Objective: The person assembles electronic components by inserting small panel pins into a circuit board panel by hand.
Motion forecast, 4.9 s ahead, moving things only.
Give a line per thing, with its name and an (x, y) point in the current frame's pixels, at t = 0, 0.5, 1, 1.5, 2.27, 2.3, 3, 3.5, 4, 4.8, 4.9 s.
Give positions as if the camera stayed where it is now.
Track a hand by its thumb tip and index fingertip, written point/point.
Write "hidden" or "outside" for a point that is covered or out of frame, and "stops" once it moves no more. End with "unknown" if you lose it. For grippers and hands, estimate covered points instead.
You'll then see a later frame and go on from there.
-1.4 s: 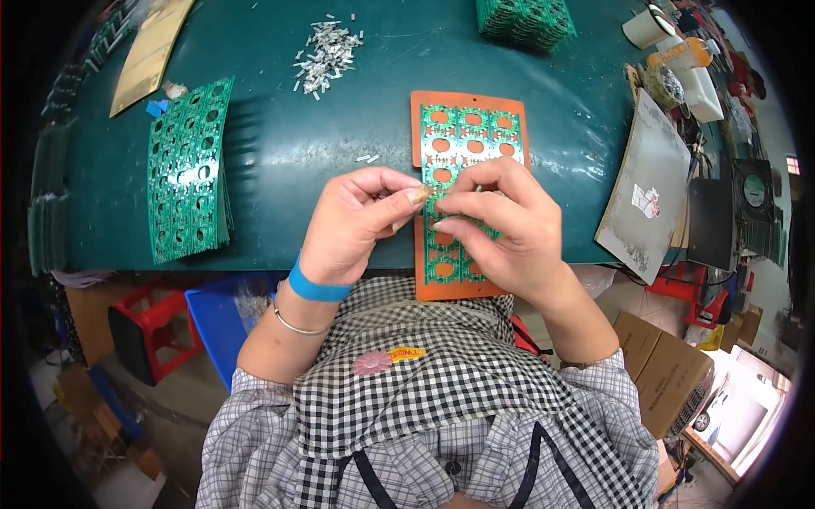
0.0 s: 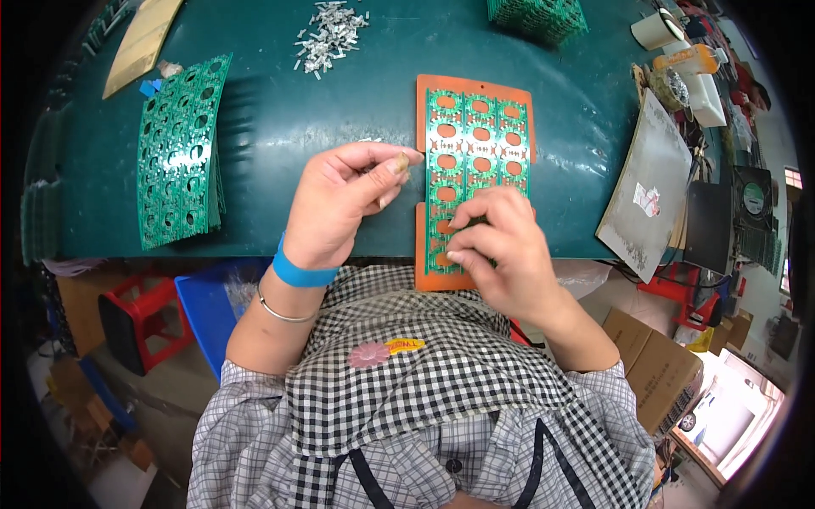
small white panel pin: hidden (406, 160) (404, 160) (409, 161) (509, 114) (508, 113) (485, 94) (482, 94) (476, 99) hidden hidden
small white panel pin: hidden hidden hidden hidden (365, 141) (365, 141) (359, 124) (354, 111) (403, 133) (492, 120) (489, 121)
left hand: (403, 162)/(418, 158) (400, 162)/(414, 156) (397, 163)/(411, 154) (397, 165)/(407, 159) (347, 139)/(339, 134) (344, 139)/(335, 135) (360, 117)/(359, 123) (342, 117)/(355, 108) (392, 140)/(391, 120) (364, 148)/(354, 141) (364, 148)/(353, 143)
right hand: (462, 251)/(466, 248) (465, 245)/(470, 243) (460, 245)/(467, 242) (457, 252)/(463, 249) (518, 115)/(521, 112) (522, 111)/(525, 110) (494, 95)/(494, 94) (494, 92)/(493, 92) (486, 103)/(489, 95) (502, 123)/(507, 120) (499, 124)/(503, 121)

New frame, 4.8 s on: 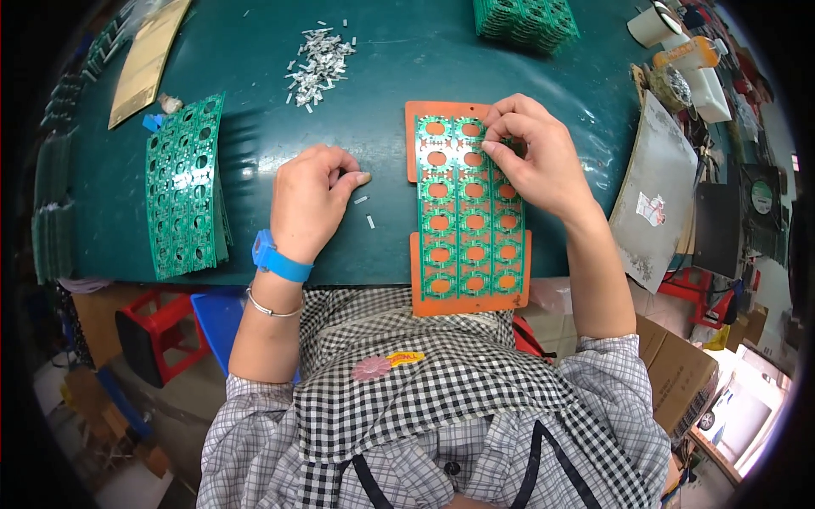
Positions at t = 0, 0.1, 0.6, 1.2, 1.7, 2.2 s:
small white panel pin: hidden hidden (343, 151) (351, 152) (403, 180) (483, 167)
left hand: (360, 176)/(350, 170) (360, 176)/(349, 171) (340, 148)/(341, 152) (341, 150)/(358, 148) (392, 176)/(395, 160) (340, 172)/(335, 167)
right hand: (494, 143)/(500, 139) (492, 144)/(495, 141) (490, 143)/(496, 139) (482, 140)/(487, 134) (448, 198)/(458, 179) (492, 173)/(500, 166)

